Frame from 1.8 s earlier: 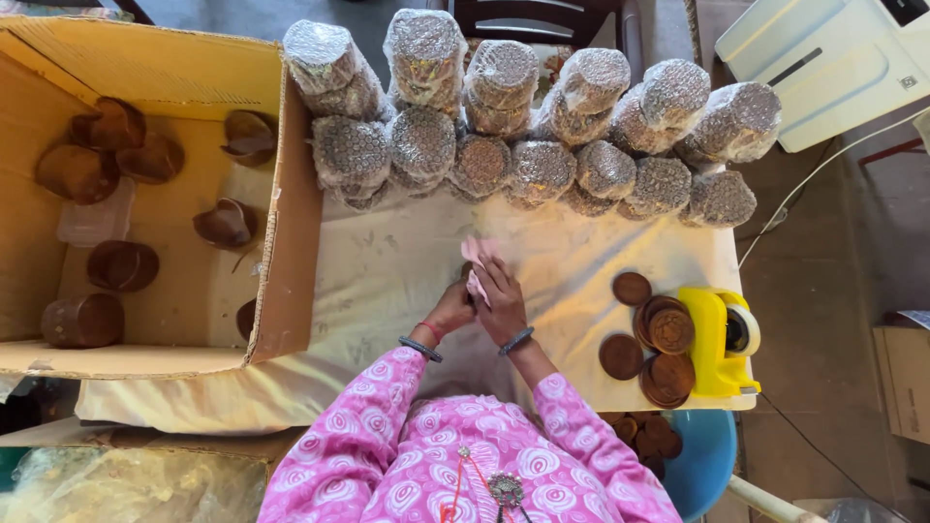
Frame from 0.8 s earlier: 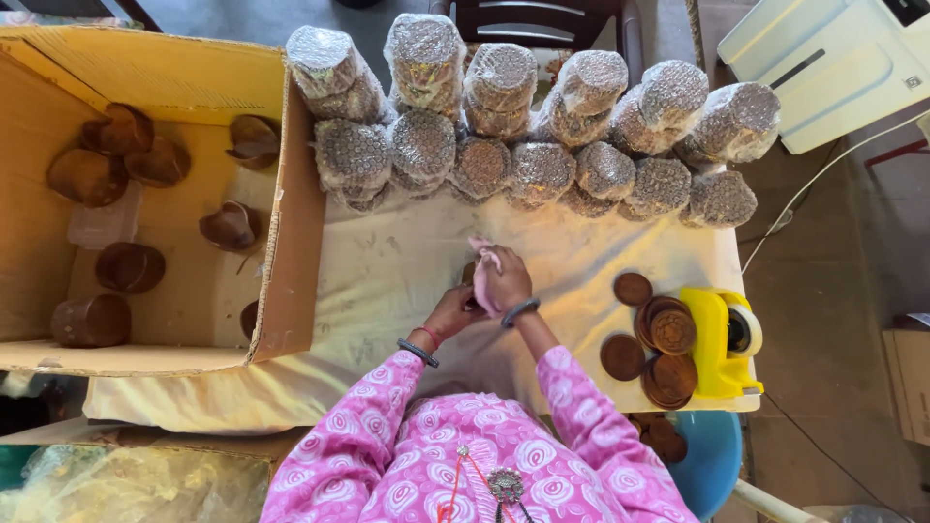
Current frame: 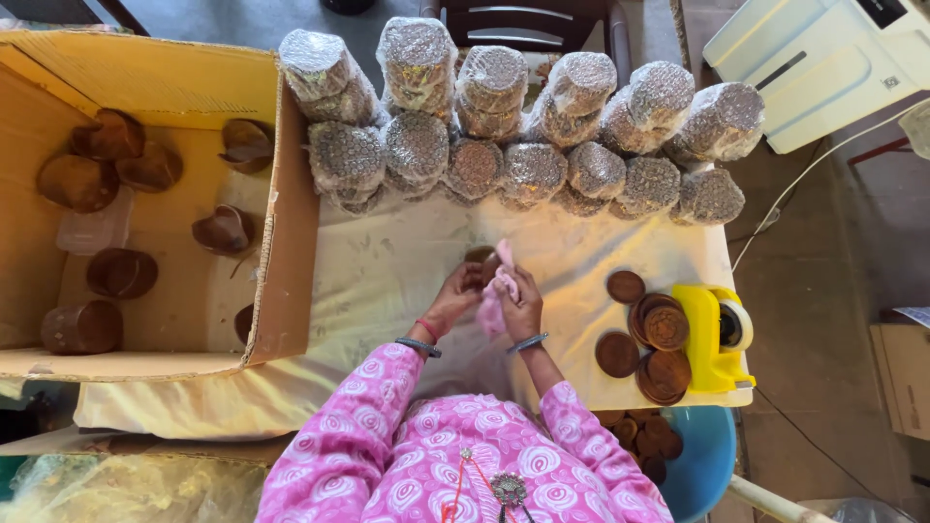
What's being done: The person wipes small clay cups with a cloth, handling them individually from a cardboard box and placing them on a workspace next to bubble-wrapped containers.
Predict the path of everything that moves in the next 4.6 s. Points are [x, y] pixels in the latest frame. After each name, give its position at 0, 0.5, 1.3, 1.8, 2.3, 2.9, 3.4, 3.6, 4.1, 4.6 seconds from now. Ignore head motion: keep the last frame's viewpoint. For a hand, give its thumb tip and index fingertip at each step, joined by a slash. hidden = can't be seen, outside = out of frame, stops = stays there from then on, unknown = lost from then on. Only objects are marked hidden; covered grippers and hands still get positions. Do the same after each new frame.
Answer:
small brown clay cup: [481, 267] [483, 274] [466, 280] [484, 282] [479, 280] [474, 278] [485, 278] [486, 262] [473, 269] [477, 261]
pink cloth: [498, 289] [520, 286] [466, 271] [501, 316] [462, 274] [488, 293] [507, 292] [524, 307] [477, 245] [483, 260]
left hand: [485, 292]/[484, 269] [484, 303]/[482, 281] [474, 313]/[475, 302] [477, 312]/[485, 302] [470, 319]/[477, 310] [469, 313]/[477, 310] [484, 274]/[491, 264] [484, 278]/[489, 270] [480, 278]/[487, 273] [476, 298]/[480, 291]
right hand: [497, 282]/[503, 268] [533, 271]/[539, 261] [474, 281]/[457, 255] [503, 298]/[507, 288] [464, 287]/[460, 272] [475, 283]/[485, 259] [504, 301]/[507, 282] [512, 304]/[518, 289] [472, 257]/[476, 235] [479, 236]/[479, 234]

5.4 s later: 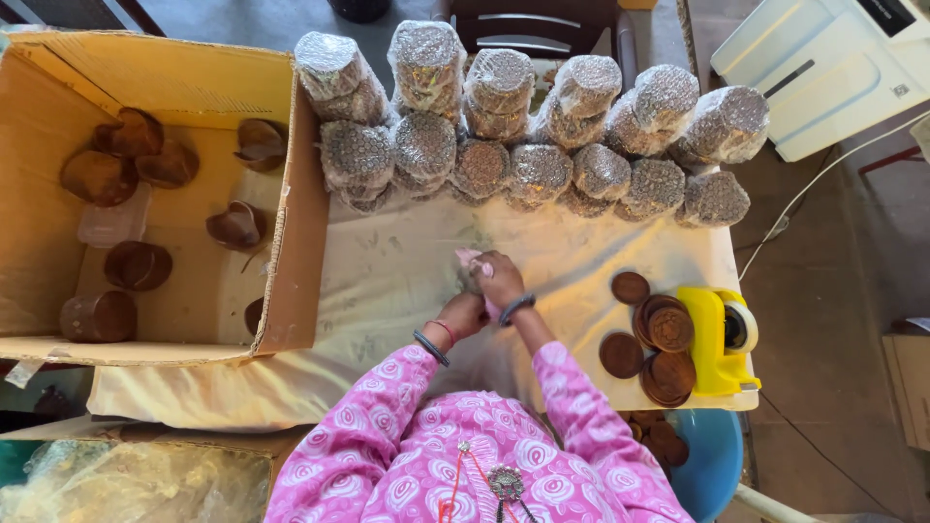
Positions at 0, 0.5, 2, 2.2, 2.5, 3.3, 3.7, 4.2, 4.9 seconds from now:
small brown clay cup: [474, 280] hidden [484, 274] [479, 271] [475, 268] [481, 280] [485, 273] [502, 291] [508, 289]
pink cloth: [474, 263] [480, 277] [502, 261] [501, 280] [493, 280] [485, 250] [494, 263] [541, 292] [482, 298]
left hand: [487, 318]/[487, 316] [483, 319]/[488, 315] [495, 299]/[483, 260] [489, 295]/[482, 264] [487, 286]/[483, 265] [488, 302]/[487, 290] [499, 304]/[501, 296] [455, 284]/[462, 256] [460, 286]/[459, 271]
right hand: [476, 267]/[476, 255] [479, 291]/[479, 276] [503, 251]/[501, 241] [497, 274]/[500, 263] [494, 287]/[491, 265] [485, 264]/[487, 243] [499, 262]/[487, 248] [541, 260]/[549, 281] [488, 316]/[490, 279]

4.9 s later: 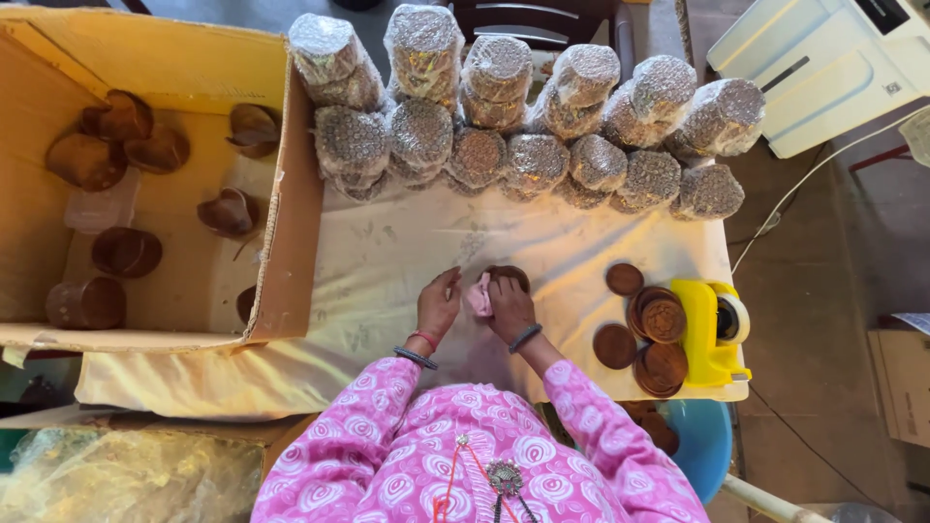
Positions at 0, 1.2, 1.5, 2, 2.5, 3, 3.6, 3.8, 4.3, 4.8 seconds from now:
small brown clay cup: [506, 286] [489, 273] [494, 272] [490, 264] [493, 265] [489, 271] [489, 264] [494, 263] [492, 268] [490, 272]
pink cloth: [480, 295] [494, 260] [500, 251] [506, 264] [506, 262] [500, 261] [506, 268] [501, 265] [505, 257] [501, 267]
left hand: [458, 282]/[457, 268] [468, 242]/[501, 247] [484, 250]/[484, 228] [474, 242]/[499, 241] [476, 238]/[505, 238] [477, 233]/[505, 245] [476, 242]/[504, 240] [477, 244]/[504, 240] [474, 244]/[490, 231] [482, 243]/[504, 250]
right hand: [485, 313]/[488, 276] [503, 275]/[494, 252] [506, 265]/[498, 248] [495, 272]/[497, 252] [490, 271]/[494, 254] [500, 280]/[494, 251] [493, 282]/[498, 259] [499, 266]/[502, 255] [501, 266]/[499, 253] [496, 272]/[497, 251]

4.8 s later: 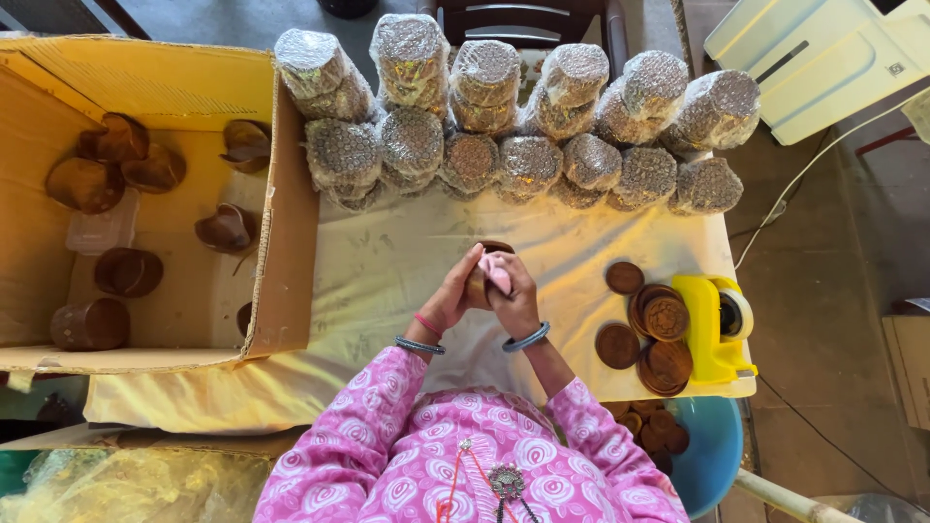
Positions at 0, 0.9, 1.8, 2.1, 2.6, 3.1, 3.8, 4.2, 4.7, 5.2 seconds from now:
pink cloth: [496, 272] [503, 286] [525, 274] [506, 263] [502, 264] [506, 274] [496, 273] [502, 275] [507, 284] [501, 285]
left hand: [476, 248]/[499, 253] [486, 269]/[490, 250] [460, 253]/[480, 246] [476, 262]/[494, 261] [474, 264]/[491, 272] [470, 264]/[486, 270] [474, 272]/[489, 287] [481, 272]/[488, 294] [470, 265]/[488, 275] [462, 264]/[484, 269]
right hand: [491, 276]/[491, 255] [491, 282]/[499, 269] [514, 274]/[525, 266] [491, 271]/[505, 260] [492, 267]/[512, 259] [498, 270]/[513, 267] [493, 276]/[499, 254] [495, 274]/[505, 258] [500, 281]/[506, 271] [495, 279]/[507, 268]

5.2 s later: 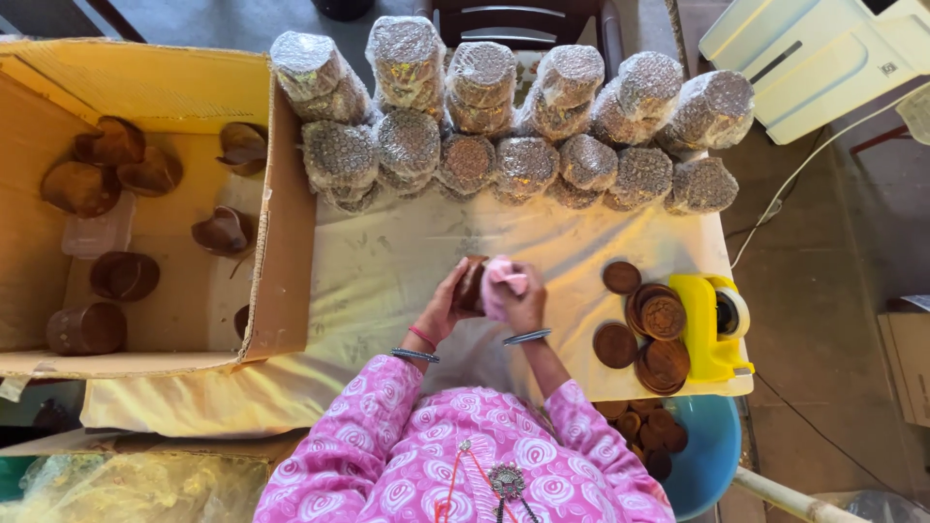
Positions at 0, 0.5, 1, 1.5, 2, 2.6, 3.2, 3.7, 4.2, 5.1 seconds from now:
small brown clay cup: [474, 286] [477, 284] [476, 283] [464, 275] [470, 269] [499, 273] stops
pink cloth: [501, 283] [481, 287] [479, 285] [506, 292] [543, 294] [570, 309] [503, 264] [510, 250] [513, 263] [509, 279]
left hand: [462, 262]/[484, 267] [470, 265]/[487, 263] [476, 271]/[475, 253] [440, 254]/[462, 250] [457, 265]/[447, 253] [497, 281]/[495, 270] [495, 284]/[503, 278] [504, 270]/[512, 272] [499, 275]/[508, 279] [513, 307]/[511, 293]
right hand: [495, 277]/[507, 266] [476, 293]/[477, 274] [473, 303]/[480, 281] [509, 292]/[506, 291] [549, 302]/[555, 284] [572, 312]/[569, 294] [497, 284]/[497, 261] [508, 254]/[515, 239] [518, 263]/[521, 244] [507, 287]/[504, 269]

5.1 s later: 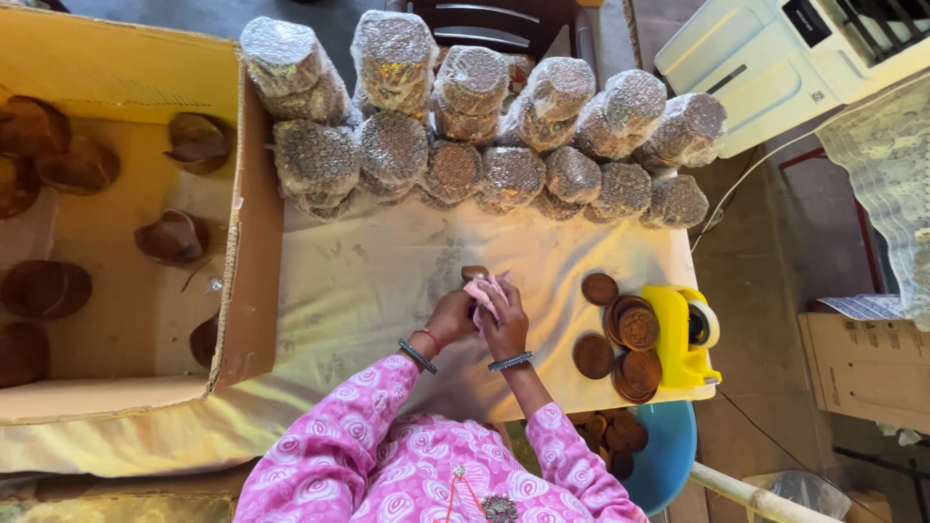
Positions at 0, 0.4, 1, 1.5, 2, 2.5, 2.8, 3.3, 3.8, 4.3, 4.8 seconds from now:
small brown clay cup: [477, 286] [480, 294] [486, 305] [483, 303] [481, 272] [471, 275] [476, 279] [470, 278] stops
pink cloth: [487, 293] [481, 281] [482, 272] [497, 316] [507, 311] [479, 253] [489, 255] [479, 266] [488, 291] [475, 289] [467, 264]
left hand: [487, 320]/[485, 306] [487, 332]/[481, 330] [482, 334]/[485, 327] [486, 342]/[485, 322] [477, 292]/[479, 285] [469, 298]/[472, 289] [472, 305]/[471, 298] [467, 300]/[472, 282] [478, 310]/[469, 303] [472, 310]/[474, 284] [464, 318]/[461, 312]
right hand: [484, 302]/[482, 283] [481, 296]/[476, 276] [482, 270]/[488, 264] [499, 305]/[492, 318] [508, 300]/[506, 299] [469, 267]/[474, 246] [489, 250]/[489, 242] [469, 278]/[479, 253] [488, 286]/[493, 276] [474, 296]/[475, 273] [467, 261]/[467, 250]

